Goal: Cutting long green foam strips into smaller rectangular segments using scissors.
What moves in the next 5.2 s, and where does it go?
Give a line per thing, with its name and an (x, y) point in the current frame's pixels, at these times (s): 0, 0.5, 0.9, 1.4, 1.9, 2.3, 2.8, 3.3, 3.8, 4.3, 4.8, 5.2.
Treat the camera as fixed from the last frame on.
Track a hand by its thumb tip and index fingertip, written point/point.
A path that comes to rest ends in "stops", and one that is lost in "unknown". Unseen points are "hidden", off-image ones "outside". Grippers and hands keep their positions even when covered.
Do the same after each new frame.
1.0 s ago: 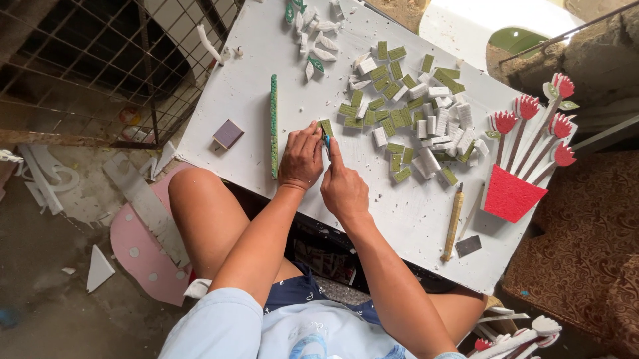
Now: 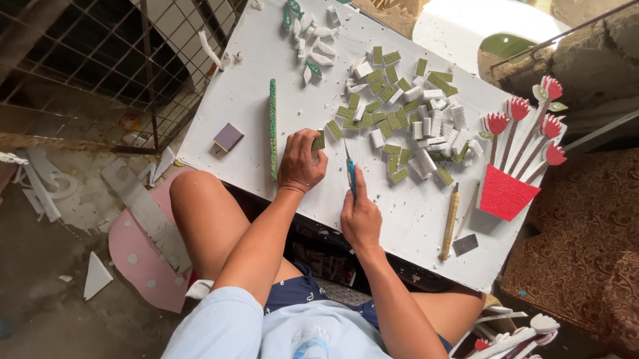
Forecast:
blue utility knife: (351, 174) (372, 179) (379, 177) (382, 178) (384, 185) (375, 201) (381, 202) (415, 166) (370, 158) (339, 120) (370, 154) (379, 173)
long green foam strip: (273, 130) (273, 130) (273, 130) (273, 130) (273, 130) (273, 130) (273, 130) (273, 130) (271, 124) (299, 141) (304, 161) (293, 140)
small green and white foam piece: (334, 130) (334, 130) (355, 132) (354, 185) (355, 186) (354, 198) (351, 209) (386, 171) (394, 120) stops
small green foam piece: (318, 142) (321, 130) (333, 128) (333, 128) (333, 128) (333, 128) (333, 128) (333, 128) (333, 128) hidden hidden hidden
left hand: (320, 150)/(319, 134) (319, 141)/(319, 129) (349, 136)/(350, 123) (351, 188)/(356, 173) (355, 188)/(349, 173) (354, 197)/(350, 194) (340, 213)/(340, 216) (316, 261)/(330, 250) (286, 144)/(263, 121) (286, 166)/(284, 152) (314, 174)/(313, 161) (315, 151)/(324, 145)
right hand: (350, 194)/(355, 165) (367, 192)/(375, 174) (372, 191)/(383, 174) (363, 188)/(371, 185) (357, 194)/(371, 192) (355, 206)/(368, 208) (352, 211)/(365, 213) (394, 177)/(402, 176) (353, 172)/(361, 169) (326, 139)/(334, 135) (352, 166)/(360, 161) (369, 183)/(368, 182)

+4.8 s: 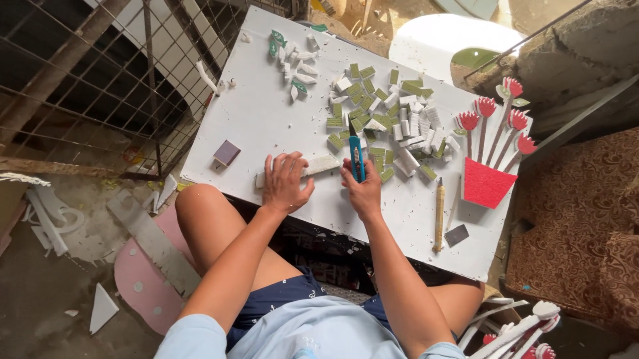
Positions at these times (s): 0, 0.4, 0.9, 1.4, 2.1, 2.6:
blue utility knife: (356, 157) (366, 173) (340, 180) (325, 172) (324, 164) (321, 155)
long green foam strip: (298, 171) (287, 152) (285, 164) (285, 159) stops
left hand: (308, 181)/(306, 169) (307, 160)/(315, 154) (310, 163)/(310, 153) (310, 159)/(315, 147) stops
right hand: (341, 169)/(348, 164) (358, 182)/(358, 183) (339, 199)/(345, 173) (328, 194)/(329, 166) (328, 194)/(328, 166) (326, 183)/(326, 154)

